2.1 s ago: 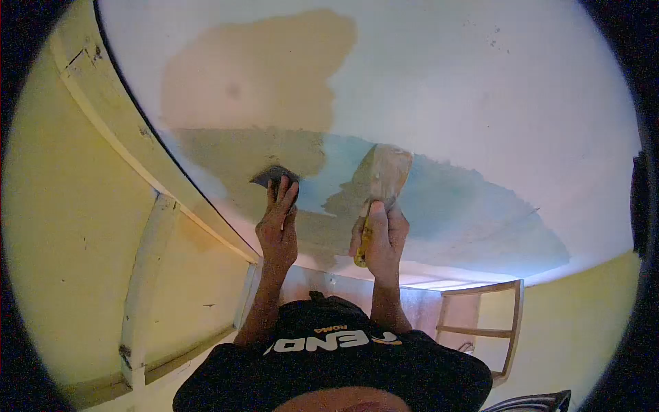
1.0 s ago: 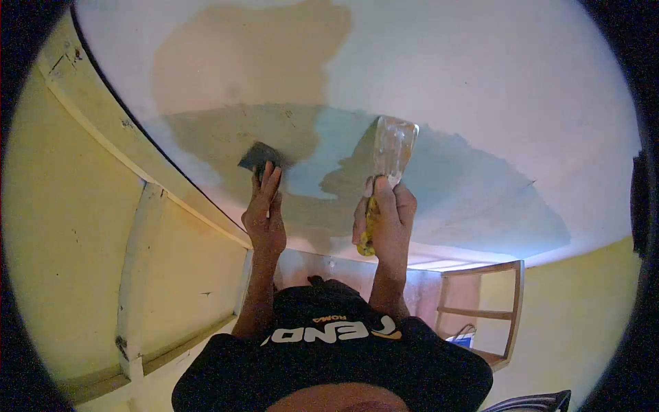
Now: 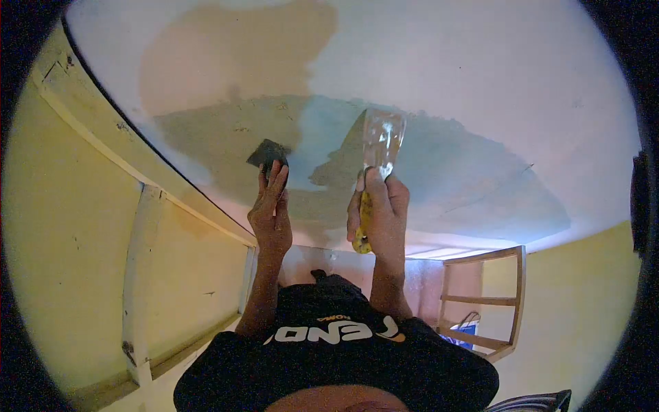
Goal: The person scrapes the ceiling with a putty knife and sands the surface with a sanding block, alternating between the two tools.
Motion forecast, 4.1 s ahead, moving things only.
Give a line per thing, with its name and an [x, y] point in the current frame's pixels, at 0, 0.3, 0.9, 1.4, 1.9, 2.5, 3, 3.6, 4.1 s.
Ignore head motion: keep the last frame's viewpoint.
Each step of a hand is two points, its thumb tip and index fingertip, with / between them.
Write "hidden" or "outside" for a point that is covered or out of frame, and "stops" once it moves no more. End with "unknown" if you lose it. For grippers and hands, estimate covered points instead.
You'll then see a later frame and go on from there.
putty knife with yellow handle: [377, 173] [371, 177] [366, 167] [369, 169] [372, 161] [366, 169] [366, 164] [359, 165] [355, 170]
right hand: [373, 169]/[360, 187] [367, 171]/[354, 187] [363, 163]/[350, 186] [366, 154]/[354, 181] [370, 157]/[357, 183] [364, 157]/[351, 185] [360, 156]/[347, 185] [358, 154]/[343, 184] [354, 156]/[341, 185]

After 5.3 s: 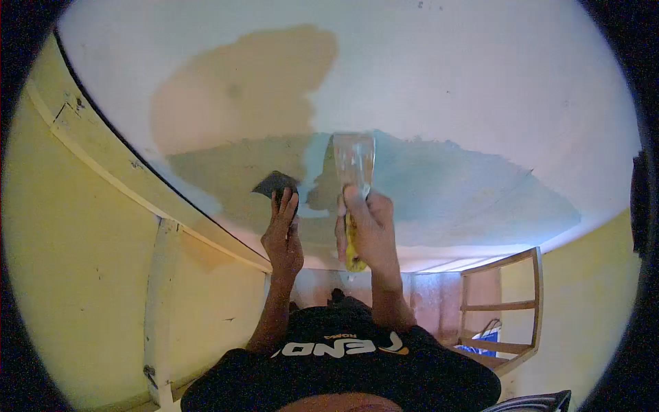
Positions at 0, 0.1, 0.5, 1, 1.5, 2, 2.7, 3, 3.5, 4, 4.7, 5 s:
putty knife with yellow handle: [355, 193] [352, 190] [350, 198] [358, 191] [396, 211] [434, 217] [398, 219] [365, 212] [353, 197] [357, 201] [358, 202] [355, 186]
dark blue sanding block: [277, 187] [276, 188] [277, 185] [282, 180] [332, 152] [317, 139] [329, 159] [301, 191] [285, 202] [285, 203] [291, 215] [289, 217]
left hand: [292, 216]/[293, 195] [292, 215]/[293, 194] [292, 214]/[296, 192] [297, 207]/[302, 185] [343, 181]/[360, 153] [340, 173]/[346, 144] [339, 188]/[350, 159] [315, 221]/[317, 197] [293, 233]/[294, 212] [295, 234]/[295, 212] [301, 245]/[301, 223] [295, 247]/[295, 225]
right hand: [348, 187]/[338, 213] [347, 186]/[337, 213] [344, 192]/[336, 218] [351, 189]/[341, 213] [392, 208]/[378, 234] [433, 218]/[417, 237] [396, 230]/[383, 229] [360, 217]/[352, 225] [345, 198]/[336, 208] [351, 196]/[343, 213] [349, 193]/[342, 212] [344, 185]/[338, 205]

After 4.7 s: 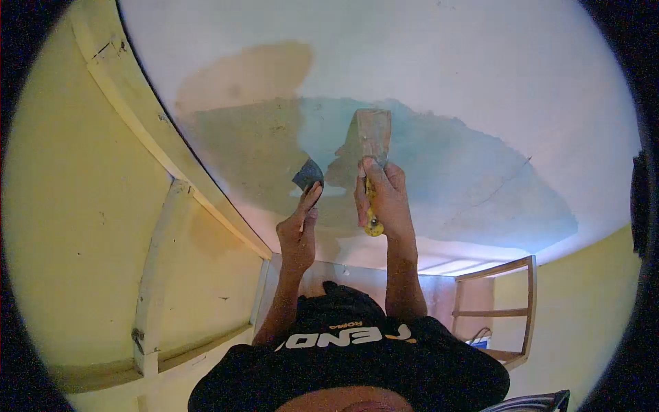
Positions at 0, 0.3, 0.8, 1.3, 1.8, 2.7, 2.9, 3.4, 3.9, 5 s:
putty knife with yellow handle: [374, 165] [373, 149] [364, 155] [367, 153] [380, 157] [383, 159] [380, 161] [378, 163] [382, 162] [392, 159]
dark blue sanding block: [308, 177] [306, 180] [293, 183] [292, 179] [285, 182] [297, 182] [299, 183] [299, 185] [295, 187] [290, 188]
left hand: [314, 206]/[316, 186] [308, 210]/[310, 188] [298, 214]/[299, 194] [296, 212]/[295, 191] [291, 214]/[290, 194] [300, 210]/[299, 190] [302, 214]/[303, 192] [301, 213]/[302, 193] [299, 217]/[297, 196] [293, 218]/[292, 198]
right hand: [367, 155]/[359, 174] [364, 146]/[356, 166] [357, 148]/[348, 166] [360, 147]/[352, 163] [375, 150]/[366, 166] [378, 150]/[369, 169] [373, 151]/[365, 170] [372, 152]/[364, 170] [377, 153]/[369, 170] [389, 149]/[377, 165]

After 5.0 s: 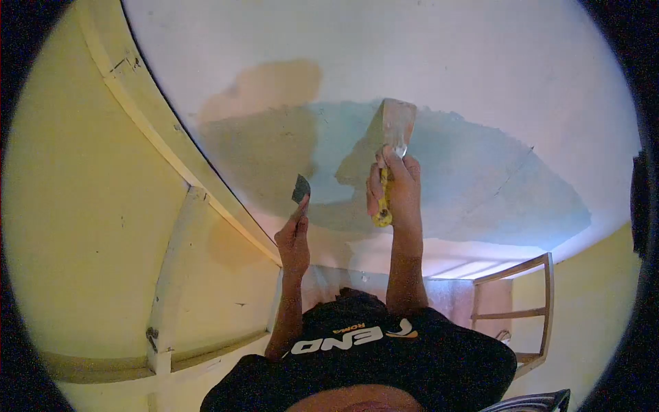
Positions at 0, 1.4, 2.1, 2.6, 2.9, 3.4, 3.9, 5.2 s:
putty knife with yellow handle: [392, 156] [394, 160] [409, 165] [412, 160] [423, 176] [395, 161] [396, 158] [401, 159]
dark blue sanding block: [301, 191] [316, 185] [316, 183] [318, 183] [321, 183] [313, 182] [312, 177] [323, 180]
left hand: [304, 219]/[303, 200] [316, 212]/[317, 194] [316, 210]/[316, 193] [320, 211]/[319, 194] [321, 212]/[322, 200] [313, 207]/[313, 195] [313, 202]/[311, 188] [322, 208]/[322, 195]
right hand: [389, 146]/[379, 163] [390, 151]/[384, 169] [404, 155]/[398, 174] [412, 151]/[398, 172] [441, 166]/[410, 183] [398, 145]/[385, 159] [401, 133]/[383, 156] [404, 127]/[387, 149]

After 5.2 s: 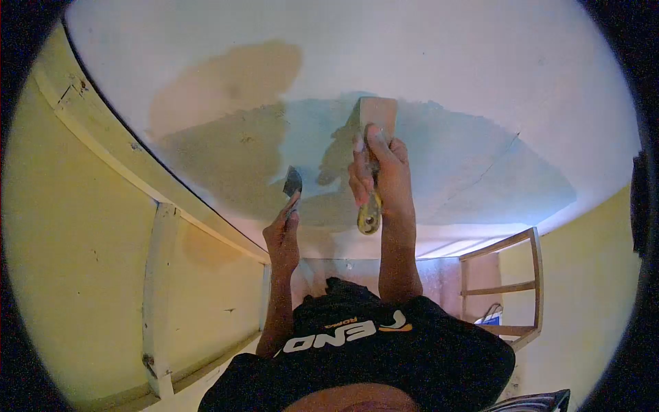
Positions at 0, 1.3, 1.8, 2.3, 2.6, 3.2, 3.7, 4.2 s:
putty knife with yellow handle: [374, 160] [388, 167] [389, 166] [387, 164] [388, 165] [382, 157] [382, 160] [384, 167]
left hand: [294, 213]/[293, 199] [293, 211]/[291, 193] [298, 210]/[298, 194] [308, 209]/[311, 188] [310, 207]/[314, 187] [310, 204]/[314, 183] stops
right hand: [375, 124]/[358, 150] [390, 133]/[377, 159] [391, 127]/[378, 153] [387, 127]/[374, 153] [387, 130]/[376, 157] [381, 121]/[371, 151] [385, 128]/[371, 150] [385, 129]/[372, 153]

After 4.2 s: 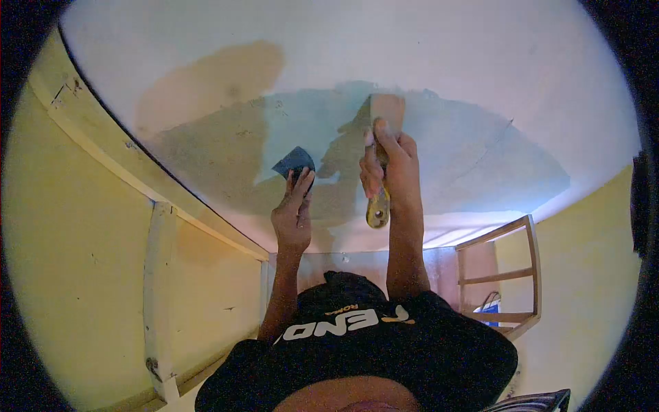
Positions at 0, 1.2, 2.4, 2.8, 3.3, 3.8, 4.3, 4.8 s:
putty knife with yellow handle: [383, 154] [380, 153] [380, 150] [380, 146] [389, 230] [359, 265] [419, 214] [405, 152]
dark blue sanding block: [295, 166] [290, 173] [301, 157] [304, 156] [374, 114] [353, 133] [334, 118] [301, 139]
left hand: [306, 193]/[309, 172] [302, 200]/[305, 178] [316, 189]/[321, 166] [315, 188]/[323, 163] [379, 151]/[400, 119] [362, 165]/[378, 134] [347, 150]/[361, 120] [316, 166]/[325, 139]
right hand: [384, 118]/[371, 141] [381, 113]/[369, 138] [380, 115]/[368, 139] [384, 112]/[373, 138] [395, 203]/[378, 218] [362, 257]/[349, 272] [414, 218]/[401, 214] [393, 165]/[409, 134]

